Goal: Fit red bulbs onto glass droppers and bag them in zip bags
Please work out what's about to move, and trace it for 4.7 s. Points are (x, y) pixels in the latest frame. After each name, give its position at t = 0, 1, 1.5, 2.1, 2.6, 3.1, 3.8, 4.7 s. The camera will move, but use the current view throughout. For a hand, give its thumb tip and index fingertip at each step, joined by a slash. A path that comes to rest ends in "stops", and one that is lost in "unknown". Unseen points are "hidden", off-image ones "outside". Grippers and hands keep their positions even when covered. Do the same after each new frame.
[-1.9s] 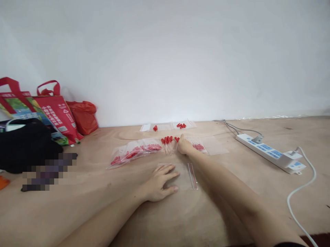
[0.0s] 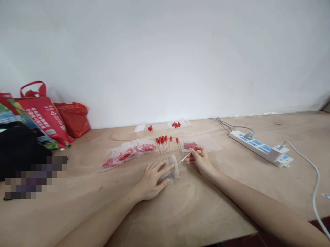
glass dropper with red bulb: (190, 154) (180, 163) (179, 164) (179, 164) (178, 164) (176, 169) (175, 165) (172, 169)
left hand: (168, 180)/(173, 166) (169, 180)/(174, 164) (168, 178)/(170, 162) (169, 179)/(172, 164) (168, 177)/(169, 162) (167, 177)/(169, 167) (164, 176)/(167, 168) (163, 175)/(167, 164)
right hand: (191, 149)/(196, 149) (183, 156)/(187, 156) (182, 165)/(185, 163) (182, 166)/(185, 164) (180, 165)/(184, 163) (178, 173)/(181, 170) (179, 167)/(174, 167) (177, 141)/(177, 137)

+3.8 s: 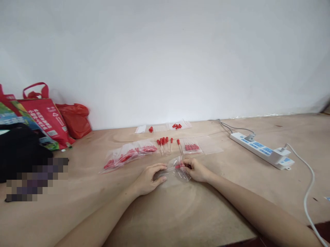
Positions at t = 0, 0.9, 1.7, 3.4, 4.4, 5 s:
glass dropper with red bulb: (179, 145) hidden (187, 155) (173, 168) (173, 168) hidden
glass dropper with red bulb: (171, 143) (171, 143) (171, 143) (188, 137) (190, 153) (176, 161)
right hand: (180, 169)/(175, 169) (178, 143)/(178, 139) (185, 151)/(189, 149) (187, 137)/(187, 131) (190, 151)/(194, 147) (178, 160)/(180, 160)

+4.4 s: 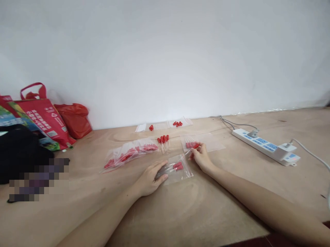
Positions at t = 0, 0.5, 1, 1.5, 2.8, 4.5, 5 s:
glass dropper with red bulb: (191, 150) (177, 159) (173, 163) hidden hidden hidden hidden
glass dropper with red bulb: (168, 141) (168, 141) (168, 141) (167, 139) (182, 157) (173, 163) hidden
glass dropper with red bulb: (166, 142) (166, 142) (166, 142) (166, 142) (166, 142) hidden (196, 153)
right hand: (191, 149)/(195, 144) (179, 159)/(181, 158) (181, 146)/(180, 145) (166, 141)/(165, 137) (182, 157)/(187, 155) unknown

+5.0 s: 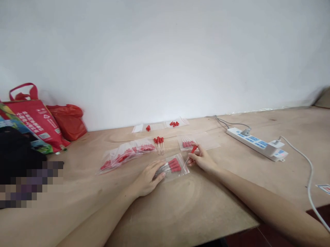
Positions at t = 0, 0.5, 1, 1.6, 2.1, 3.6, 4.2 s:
clear zip bag: (172, 167) (170, 167) (170, 167) (170, 167) (170, 167) (189, 143) (189, 143)
clear zip bag: (208, 141) (208, 141) (208, 141) (208, 141) (208, 141) (208, 142) (199, 135)
glass dropper with red bulb: (192, 152) (187, 160) (180, 167) (176, 168) (172, 172) hidden hidden
left hand: (164, 174)/(167, 164) (164, 174)/(166, 163) (165, 175)/(166, 163) (165, 176)/(167, 163) (165, 175)/(167, 164) (161, 171)/(162, 159) (161, 166)/(163, 158)
right hand: (188, 155)/(190, 146) (189, 156)/(190, 153) (182, 166)/(187, 165) (179, 167)/(180, 168) (180, 165)/(184, 166) (198, 141)/(203, 137) (198, 133)/(199, 136)

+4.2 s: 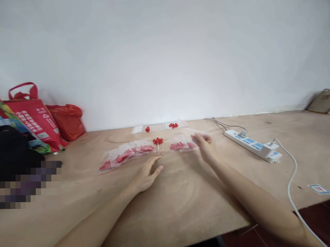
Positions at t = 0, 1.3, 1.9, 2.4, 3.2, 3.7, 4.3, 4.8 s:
clear zip bag: (199, 136) (154, 175) (156, 173) (157, 173) (156, 172) (156, 172) (156, 170) (158, 168)
glass dropper with red bulb: (162, 144) hidden (184, 154) (183, 154) (184, 154) (182, 155) (172, 169) (173, 168)
left hand: (161, 166)/(162, 158) (167, 184)/(170, 169) stops
right hand: (197, 134)/(199, 137) (159, 143)/(159, 139) (182, 152)/(187, 145) (182, 151)/(187, 145) (182, 151)/(187, 145) (182, 151)/(187, 149) (172, 173)/(177, 167) (173, 173)/(176, 169)

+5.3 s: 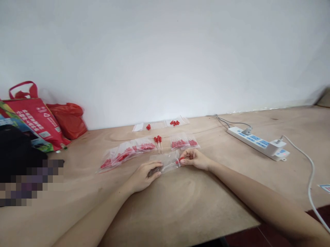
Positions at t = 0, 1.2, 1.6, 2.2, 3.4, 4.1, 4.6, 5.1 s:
glass dropper with red bulb: (178, 160) (170, 171) stops
glass dropper with red bulb: (160, 142) (160, 142) hidden hidden (177, 160) (170, 167) stops
right hand: (182, 163)/(182, 161) (170, 146)/(169, 144) unknown

